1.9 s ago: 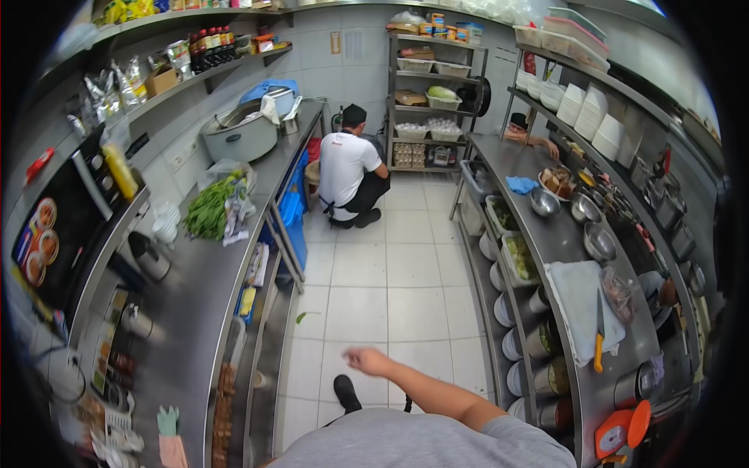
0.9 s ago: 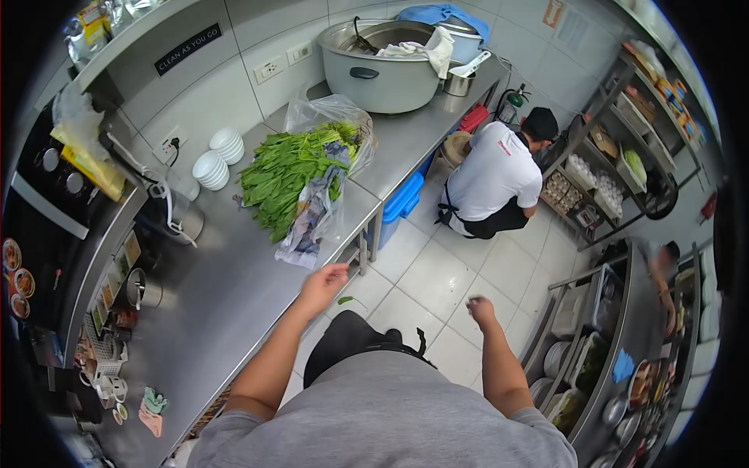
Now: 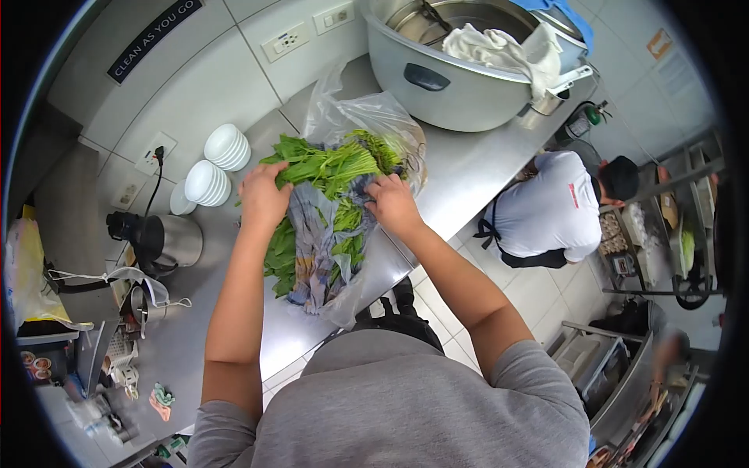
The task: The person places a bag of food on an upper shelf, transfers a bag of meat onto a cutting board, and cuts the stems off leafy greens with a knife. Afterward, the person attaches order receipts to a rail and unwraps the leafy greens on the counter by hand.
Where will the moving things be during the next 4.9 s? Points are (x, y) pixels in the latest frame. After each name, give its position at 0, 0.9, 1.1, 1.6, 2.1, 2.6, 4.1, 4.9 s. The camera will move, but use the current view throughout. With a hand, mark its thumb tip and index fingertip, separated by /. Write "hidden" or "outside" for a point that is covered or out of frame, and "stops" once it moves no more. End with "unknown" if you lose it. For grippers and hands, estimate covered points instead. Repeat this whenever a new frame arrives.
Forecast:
crumpled newspaper wrapper: (318, 240) (316, 238) (263, 229) (323, 105) (386, 34) (395, 40) (503, 124) (503, 164)
bunch of leafy greens: (318, 181) (313, 211) stops
left hand: (292, 181)/(287, 164) (267, 235)/(266, 218) (197, 219)/(185, 198) (313, 135)/(264, 92) (338, 193)/(341, 186) (364, 166)/(360, 153) (176, 80)/(186, 74) (352, 173)/(347, 149)
right hand: (372, 200)/(369, 188) (385, 206)/(375, 196) (387, 171)/(383, 158) (313, 98)/(313, 63) outside outside (530, 117)/(548, 92) (526, 151)/(541, 126)

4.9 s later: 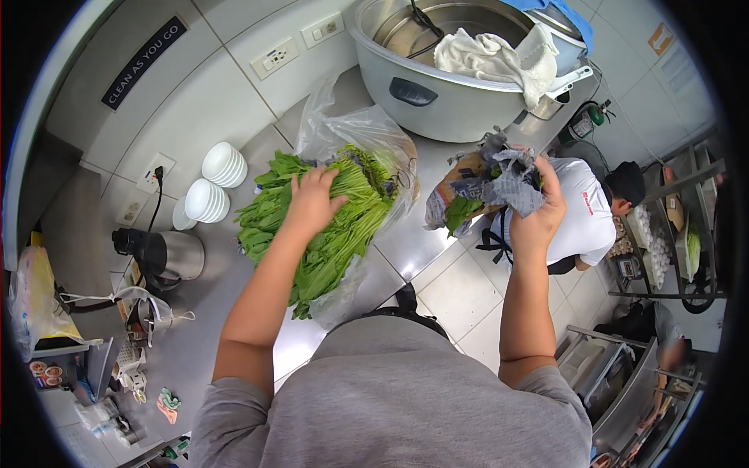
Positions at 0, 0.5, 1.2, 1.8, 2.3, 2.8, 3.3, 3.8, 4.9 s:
crumpled newspaper wrapper: (491, 181) (435, 160) (372, 208) (373, 170) (366, 172) (366, 172) (366, 172) hidden hidden
left hand: (339, 194)/(334, 170) (350, 284)/(348, 276) (365, 261)/(362, 254) (296, 276)/(294, 263) (302, 304)/(298, 299) (307, 391)/(308, 401) (349, 433)/(357, 435) (344, 459)/(353, 460) outside
right hand: (509, 174)/(525, 146) (454, 163)/(464, 130) (412, 202)/(400, 183) (376, 214)/(377, 198) (335, 238)/(329, 229) (306, 294)/(299, 290) (239, 433)/(236, 432) (224, 446)/(224, 444) (219, 444)/(218, 441)

